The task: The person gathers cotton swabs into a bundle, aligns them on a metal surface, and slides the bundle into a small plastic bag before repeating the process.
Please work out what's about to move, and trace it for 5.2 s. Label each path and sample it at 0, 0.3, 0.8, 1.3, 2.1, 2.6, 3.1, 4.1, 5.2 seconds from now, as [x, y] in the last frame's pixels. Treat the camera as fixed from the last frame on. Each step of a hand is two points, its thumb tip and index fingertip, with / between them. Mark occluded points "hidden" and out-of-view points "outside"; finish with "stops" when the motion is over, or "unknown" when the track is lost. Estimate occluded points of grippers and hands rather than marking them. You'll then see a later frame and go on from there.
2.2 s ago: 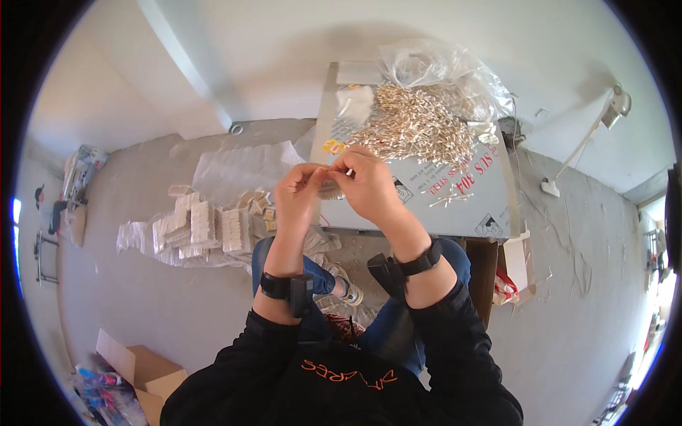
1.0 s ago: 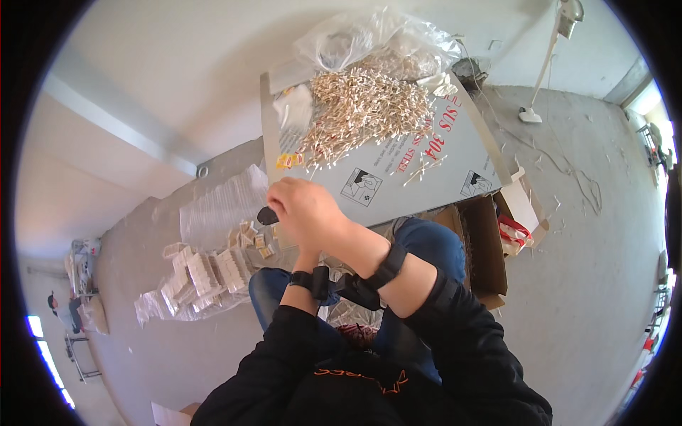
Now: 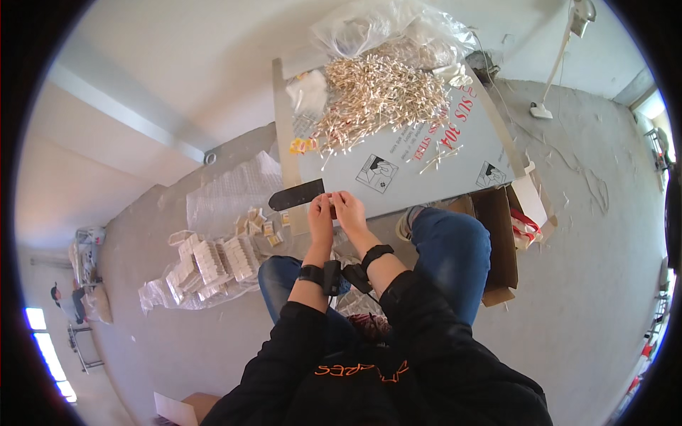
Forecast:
small plastic bag of cotton swabs with yellow label: [332, 208] [333, 208] [332, 211] [332, 207] [289, 207] [296, 207] [293, 206] [291, 206] [297, 199]
left hand: [326, 197]/[331, 197] [324, 196]/[332, 195] [322, 195]/[329, 194] [321, 199]/[331, 198] [285, 199]/[288, 183] [274, 199]/[278, 190] [280, 200]/[281, 192] [277, 201]/[275, 200] [287, 197]/[283, 196]
right hand: [333, 194]/[334, 198] [334, 194]/[332, 203] [329, 194]/[331, 201] [334, 192]/[332, 203] [294, 183]/[298, 184] [298, 189]/[302, 189] [297, 193]/[301, 190] [290, 198]/[293, 193] [299, 184]/[303, 182]

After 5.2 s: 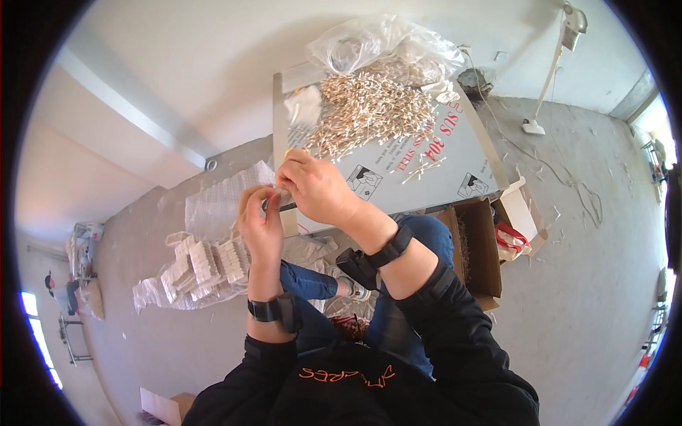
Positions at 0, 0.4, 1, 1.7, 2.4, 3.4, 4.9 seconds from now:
small plastic bag of cotton swabs with yellow label: [282, 197] [292, 192] [290, 186] [296, 221] [278, 207] [264, 203] [278, 206]
left hand: [275, 196]/[271, 194] [286, 204]/[283, 203] [273, 193]/[271, 191] [292, 214]/[295, 206] [250, 202]/[266, 198] [238, 202]/[255, 198] [251, 198]/[264, 197]
right hand: [285, 183]/[288, 181] [291, 177]/[294, 173] [295, 163]/[298, 167] [279, 195]/[294, 192] [272, 183]/[289, 187] [266, 191]/[283, 192] [276, 181]/[290, 187]

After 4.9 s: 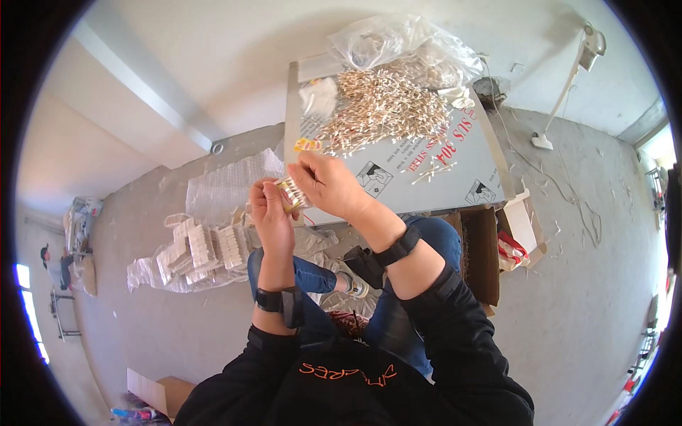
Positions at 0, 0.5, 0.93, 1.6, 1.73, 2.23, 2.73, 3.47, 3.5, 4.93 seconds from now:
small plastic bag of cotton swabs with yellow label: [291, 194] [300, 190] [298, 190] [294, 188] [293, 187] [302, 182] [312, 174] [306, 181] [305, 184] [335, 179]
left hand: [263, 183]/[277, 183] [265, 181]/[279, 175] [259, 185]/[279, 174] [257, 183]/[276, 173] [258, 184]/[277, 174] [285, 174]/[274, 163] [327, 188]/[288, 155] [305, 184]/[299, 170] [304, 185]/[302, 172] [289, 208]/[296, 215]
right hand: [292, 168]/[305, 175] [303, 160]/[316, 171] [308, 156]/[315, 169] [296, 170]/[302, 177] [294, 170]/[298, 178] [313, 148]/[315, 163] [329, 137]/[317, 145] [316, 152]/[319, 161] [312, 155]/[321, 162] [339, 162]/[349, 169]

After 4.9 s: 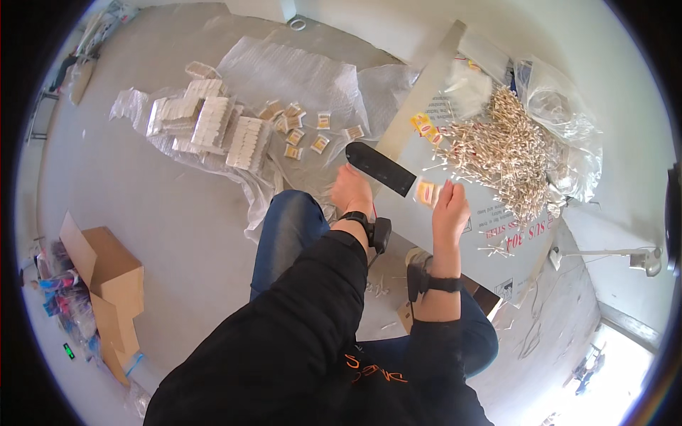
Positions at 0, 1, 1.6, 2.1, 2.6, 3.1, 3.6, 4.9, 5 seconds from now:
left hand: [349, 165]/[348, 174] [343, 166]/[340, 175] [332, 161]/[326, 168] stops
right hand: [447, 183]/[448, 196] [525, 171]/[521, 174] [506, 192]/[509, 185] [468, 197]/[464, 183] [484, 182]/[483, 159] [460, 193]/[456, 178] [496, 198]/[497, 198] [482, 184]/[481, 185] [487, 182]/[486, 182]

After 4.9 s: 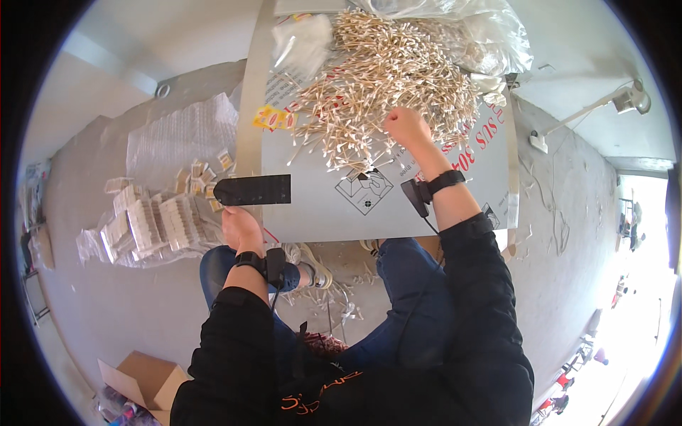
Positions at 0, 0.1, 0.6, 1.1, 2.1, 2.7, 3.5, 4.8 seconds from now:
small bunch of loose cotton swabs: hidden hidden hidden hidden [443, 187] [443, 187] [437, 189] [486, 231]
right hand: [389, 124]/[391, 125] [392, 119]/[394, 118] [397, 111]/[399, 107] [359, 132]/[361, 128] [462, 161]/[462, 160] [553, 127]/[549, 123] [429, 174]/[447, 157] [479, 235]/[480, 233]

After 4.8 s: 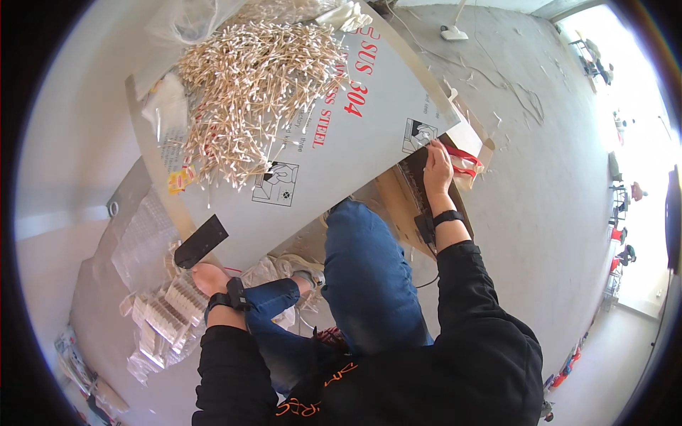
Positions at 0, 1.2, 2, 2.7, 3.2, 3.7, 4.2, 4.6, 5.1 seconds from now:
single wooden cotton swab: hidden hidden hidden hidden hidden hidden hidden [226, 134] [286, 223]
right hand: [429, 151]/[429, 149] [271, 145]/[257, 150] [297, 138]/[297, 132] [266, 153]/[260, 146] [294, 121]/[287, 113] [246, 170]/[232, 167] [234, 154]/[227, 157] [223, 140]/[220, 140] [249, 200]/[229, 142]

